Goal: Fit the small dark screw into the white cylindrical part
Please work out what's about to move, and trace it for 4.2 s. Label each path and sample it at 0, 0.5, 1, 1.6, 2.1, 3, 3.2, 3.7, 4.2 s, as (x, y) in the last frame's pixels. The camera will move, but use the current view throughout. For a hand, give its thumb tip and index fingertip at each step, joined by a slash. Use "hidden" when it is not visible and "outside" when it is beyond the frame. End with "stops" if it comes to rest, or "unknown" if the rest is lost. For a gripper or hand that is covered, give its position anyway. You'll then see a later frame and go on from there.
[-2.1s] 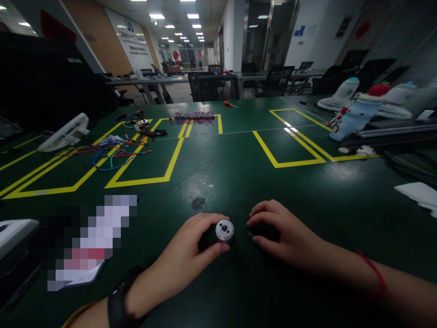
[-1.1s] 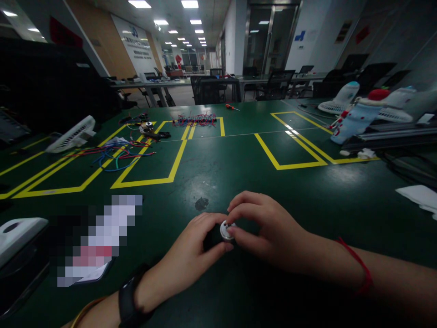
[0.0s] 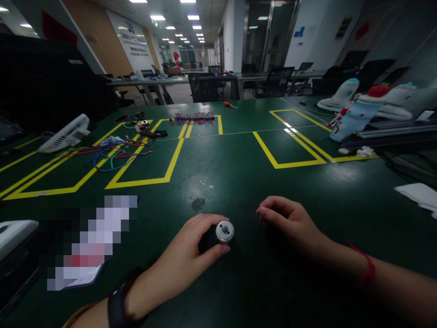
small dark screw: (225, 229) (225, 229) (225, 227) (248, 235) (249, 236) (249, 236) (249, 236) (243, 227) (224, 229)
right hand: (259, 209)/(259, 214) (251, 226)/(247, 224) (227, 234)/(222, 226) (255, 238)/(249, 235) (255, 236)/(251, 232) (255, 245)/(246, 234) (257, 243)/(246, 226) (247, 234)/(242, 229) (228, 238)/(224, 231)

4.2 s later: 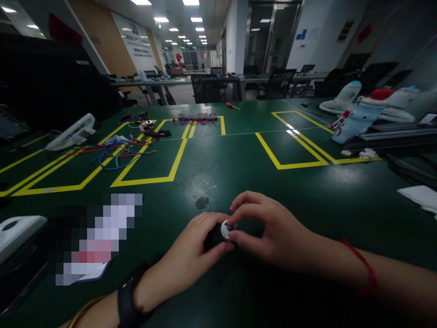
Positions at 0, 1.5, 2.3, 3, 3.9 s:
small dark screw: (229, 227) (229, 228) (245, 218) (251, 236) (252, 234)
right hand: (234, 236)/(229, 229) (258, 218)/(255, 219) (249, 224)/(244, 222) (256, 240)/(248, 235) (262, 234)/(254, 223)

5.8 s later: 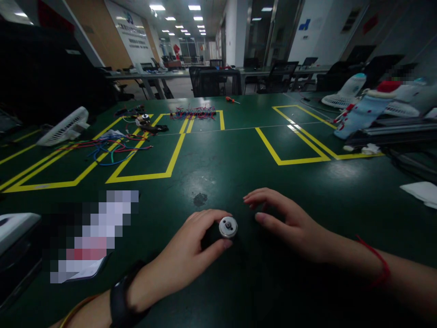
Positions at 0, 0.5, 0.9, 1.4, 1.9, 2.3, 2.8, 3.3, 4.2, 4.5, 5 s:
small dark screw: (229, 225) (229, 225) (229, 225) (227, 224) (250, 232) (252, 233) (252, 233) (251, 234) (229, 224) stops
right hand: (258, 219)/(247, 204) (271, 191)/(266, 197) (256, 228)/(248, 229) (231, 230)/(224, 227) (256, 236)/(250, 233) (266, 209)/(260, 212) (275, 192)/(271, 198) (257, 238)/(251, 233) (260, 208)/(258, 214) (275, 193)/(273, 202) (272, 199)/(267, 210)

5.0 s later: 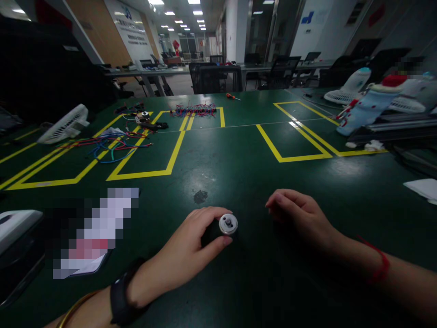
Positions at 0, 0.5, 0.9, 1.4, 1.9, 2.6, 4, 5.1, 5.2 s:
small dark screw: (229, 221) (228, 220) (251, 222) (251, 229) (251, 229) (242, 215) (228, 221) (227, 221) (234, 210)
right hand: (272, 196)/(267, 208) (232, 231)/(226, 220) (254, 227)/(250, 223) (258, 229)/(253, 223) (274, 192)/(273, 195) (247, 219)/(241, 216) (272, 204)/(265, 204) (232, 224)/(227, 219) (238, 217)/(234, 213)

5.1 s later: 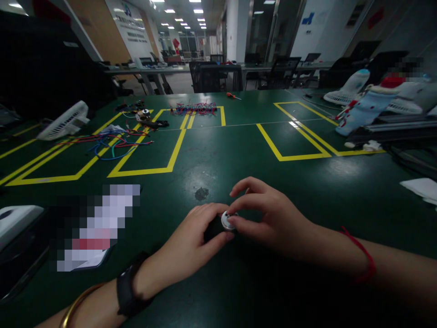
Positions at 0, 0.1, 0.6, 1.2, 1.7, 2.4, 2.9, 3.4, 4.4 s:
small dark screw: (229, 217) (235, 206) (249, 227) (252, 226) (251, 226) (229, 216) stops
right hand: (234, 220)/(229, 214) (240, 212)/(236, 209) (257, 231)/(247, 226) (275, 184)/(272, 188) (258, 231)/(250, 223) (234, 221)/(227, 216) (245, 228)/(233, 214) (270, 194)/(268, 201) (232, 221)/(227, 216)

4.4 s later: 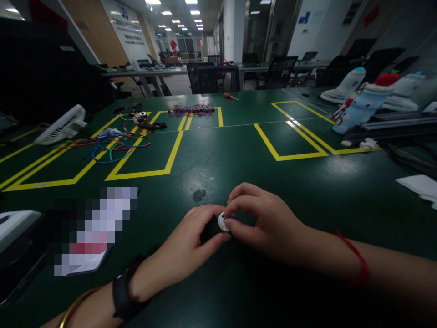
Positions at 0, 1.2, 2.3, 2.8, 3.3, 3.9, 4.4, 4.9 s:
small dark screw: (225, 219) (251, 227) (250, 229) (225, 218) (223, 219) (227, 219) stops
right hand: (228, 222)/(223, 218) (265, 208)/(259, 205) (257, 233)/(251, 225) (229, 224)/(225, 220) (227, 223)/(225, 220) (255, 206)/(247, 206) (270, 185)/(266, 195) (254, 207)/(252, 211)

